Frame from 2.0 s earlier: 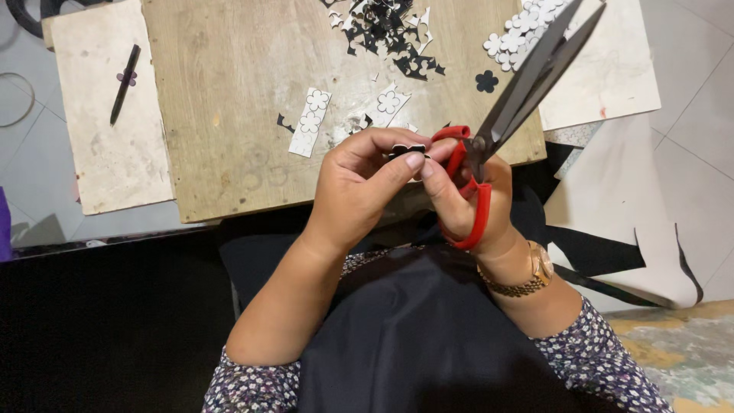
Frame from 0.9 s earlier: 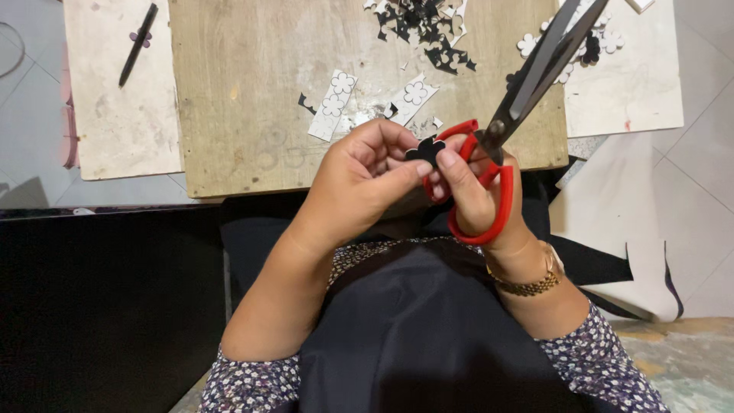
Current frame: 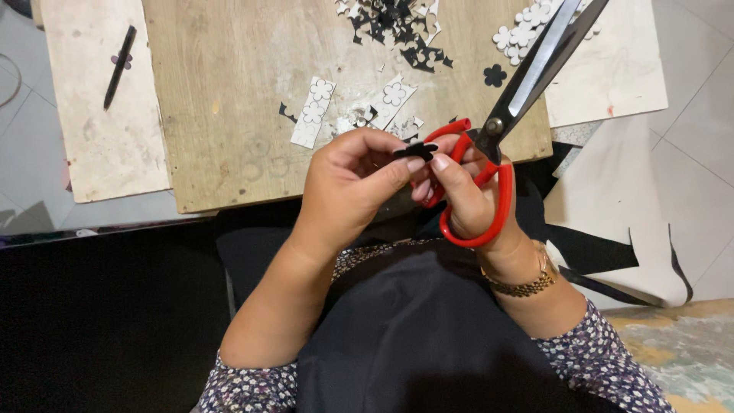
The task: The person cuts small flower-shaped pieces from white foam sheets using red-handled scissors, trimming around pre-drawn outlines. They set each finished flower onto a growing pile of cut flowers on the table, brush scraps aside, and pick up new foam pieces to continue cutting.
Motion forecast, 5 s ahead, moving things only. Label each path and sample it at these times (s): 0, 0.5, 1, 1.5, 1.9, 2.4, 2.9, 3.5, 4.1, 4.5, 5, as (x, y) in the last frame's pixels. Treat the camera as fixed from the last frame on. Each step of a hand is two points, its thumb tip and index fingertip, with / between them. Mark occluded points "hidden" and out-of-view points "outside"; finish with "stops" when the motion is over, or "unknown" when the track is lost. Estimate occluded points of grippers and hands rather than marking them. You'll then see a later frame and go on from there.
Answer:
red-handled scissors: (493, 127) (463, 139) (427, 155) (414, 161) (441, 123) (530, 22) (491, 101) (415, 37) (386, 83) (382, 184) (379, 193)
black-and-white foam flower: (415, 151) (383, 171) (367, 175) (363, 181) (400, 144) hidden hidden hidden hidden hidden hidden
white foam piece with one flower outline: (395, 94) (395, 94) (395, 94) (395, 94) (395, 94) (395, 94) (375, 94) (354, 65) (305, 90) (276, 77) (283, 78)
left hand: (412, 164)/(410, 155) (343, 168)/(334, 150) (353, 173)/(359, 166) (348, 170)/(355, 170) (348, 152)/(334, 118) (346, 157)/(269, 106) (383, 109)/(361, 90) (354, 109)/(326, 70) (298, 104)/(300, 100) (272, 87)/(270, 92) (273, 89)/(272, 96)
right hand: (443, 157)/(429, 152) (398, 180)/(397, 173) (372, 188)/(372, 187) (366, 192)/(370, 187) (396, 151)/(408, 144) (496, 42)/(522, 42) (462, 119)/(477, 116) (369, 78)/(388, 62) (349, 121)/(372, 85) (372, 238)/(361, 214) (382, 233)/(366, 232)

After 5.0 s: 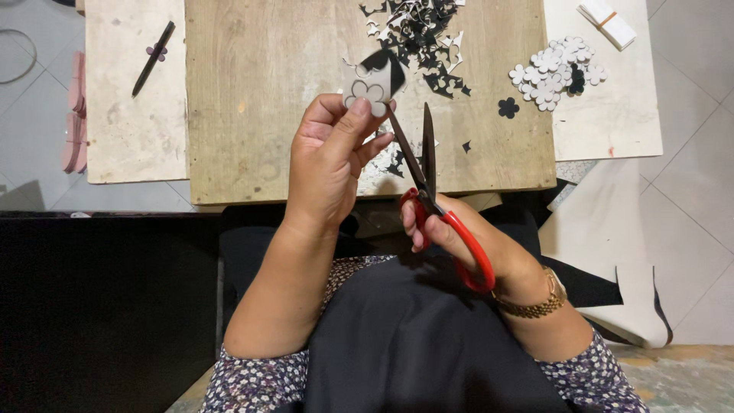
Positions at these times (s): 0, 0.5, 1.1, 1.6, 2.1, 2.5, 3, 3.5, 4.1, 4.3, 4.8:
red-handled scissors: (427, 193) (424, 195) (439, 186) (448, 195) (446, 200) (445, 200) (446, 199) (444, 199) (442, 196) stops
white foam piece with one flower outline: (366, 98) (359, 95) (424, 152) (438, 170) (437, 172) (437, 170) (438, 169) (433, 168) (429, 167) (427, 167) (422, 165)
left hand: (358, 105)/(354, 110) (353, 104)/(351, 107) (418, 160)/(408, 159) (429, 175)/(426, 166) (426, 177)/(425, 170) (428, 174)/(424, 167) (427, 173)/(423, 168) (425, 169)/(422, 171) (418, 164)/(415, 166) (415, 164)/(412, 167) (411, 160)/(407, 165)
right hand: (431, 222)/(408, 225) (436, 219)/(408, 233) (445, 216)/(414, 212) (438, 228)/(421, 213) (427, 236)/(419, 218) (426, 232)/(423, 218) (427, 226)/(423, 215) (426, 228)/(426, 224) stops

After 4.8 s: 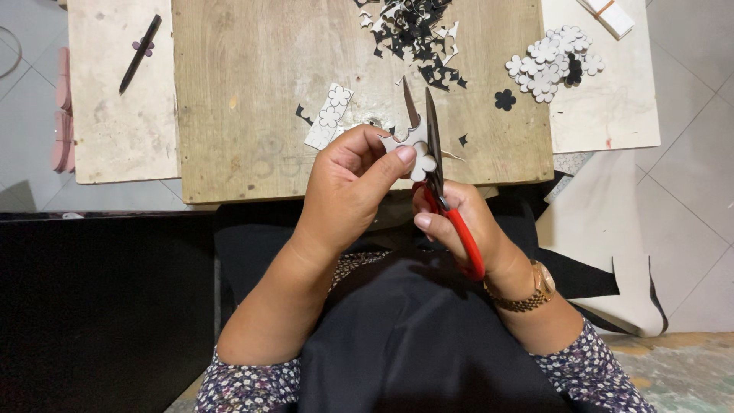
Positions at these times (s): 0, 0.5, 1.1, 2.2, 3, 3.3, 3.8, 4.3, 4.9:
white foam piece with one flower outline: (416, 157) (410, 155) (405, 151) (408, 149) (408, 144) (408, 138) (411, 142) (406, 142) (402, 136)
left hand: (405, 152)/(401, 158) (399, 151)/(392, 156) (393, 144)/(393, 144) (412, 160)/(404, 146) (410, 160)/(399, 140) (409, 149)/(410, 159) (413, 155)/(409, 165) (407, 155)/(404, 159) (400, 148)/(401, 146)
right hand: (419, 220)/(424, 218) (418, 218)/(427, 218) (416, 217)/(408, 195) (416, 217)/(411, 206) (417, 214)/(424, 218) (413, 212)/(423, 218) (415, 217)/(416, 212) (415, 216)/(421, 218) (412, 219)/(419, 223)

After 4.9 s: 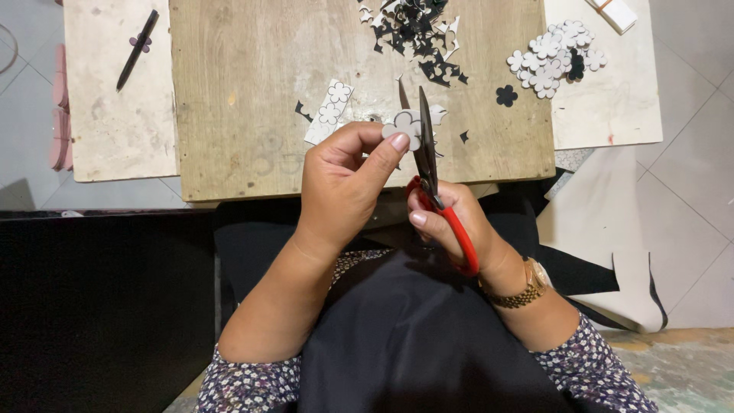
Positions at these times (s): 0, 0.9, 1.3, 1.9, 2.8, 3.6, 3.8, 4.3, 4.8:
red-handled scissors: (429, 182) (429, 185) (427, 187) (425, 192) (425, 198) (435, 194) stops
white foam piece with one flower outline: (403, 131) (405, 138) (403, 142) (399, 148) (402, 160) (420, 169) (424, 171) stops
left hand: (401, 143)/(402, 141) (403, 149)/(395, 158) (401, 152)/(393, 163) (397, 157)/(391, 164) (403, 167)/(399, 176) (409, 170)/(407, 169) (416, 176)/(412, 173) stops
right hand: (413, 216)/(420, 220) (415, 219)/(420, 219) (414, 225)/(417, 223) (415, 228)/(428, 226) (417, 234)/(413, 221) (425, 230)/(417, 224) (427, 230)/(418, 224) (417, 225)/(413, 216) (416, 221)/(416, 219)

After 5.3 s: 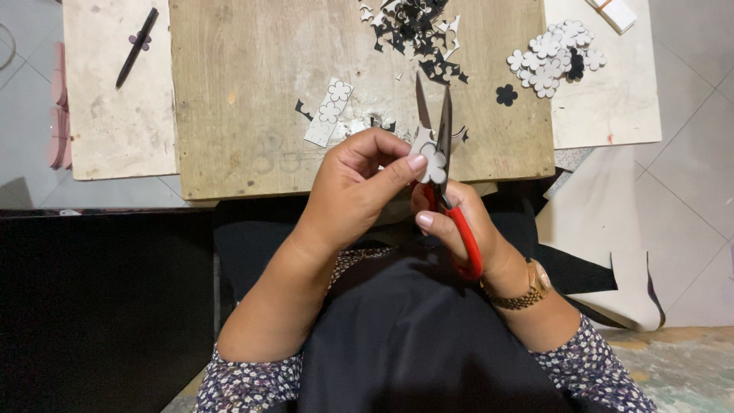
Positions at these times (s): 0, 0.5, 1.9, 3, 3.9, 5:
white foam piece with one flower outline: (429, 162) (423, 158) (418, 161) (420, 159) (411, 155) (396, 144)
left hand: (416, 164)/(412, 165) (412, 156)/(408, 155) (407, 151)/(404, 153) (408, 151)/(406, 153) (401, 150)/(395, 147) (398, 157)/(384, 127)

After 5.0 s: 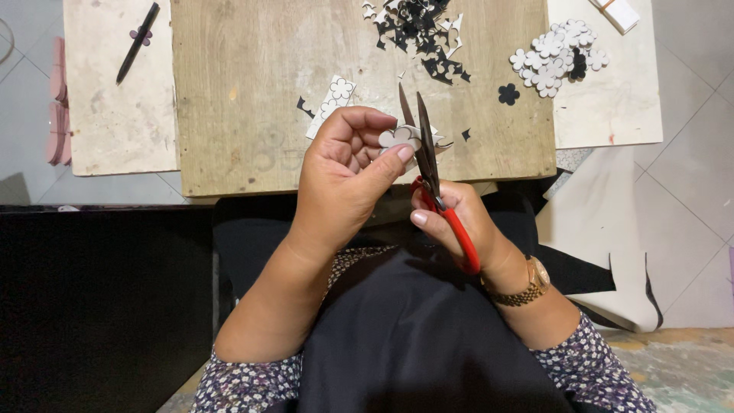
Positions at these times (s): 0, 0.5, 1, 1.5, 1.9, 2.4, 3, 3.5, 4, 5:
left hand: (402, 154)/(389, 124) (412, 148)/(417, 141) (412, 155)/(415, 154) (408, 155)/(409, 153) (401, 151)/(400, 148) (410, 155)/(404, 158) (405, 153)/(395, 157) (401, 145)/(393, 152) (399, 143)/(391, 151) (411, 149)/(399, 155)

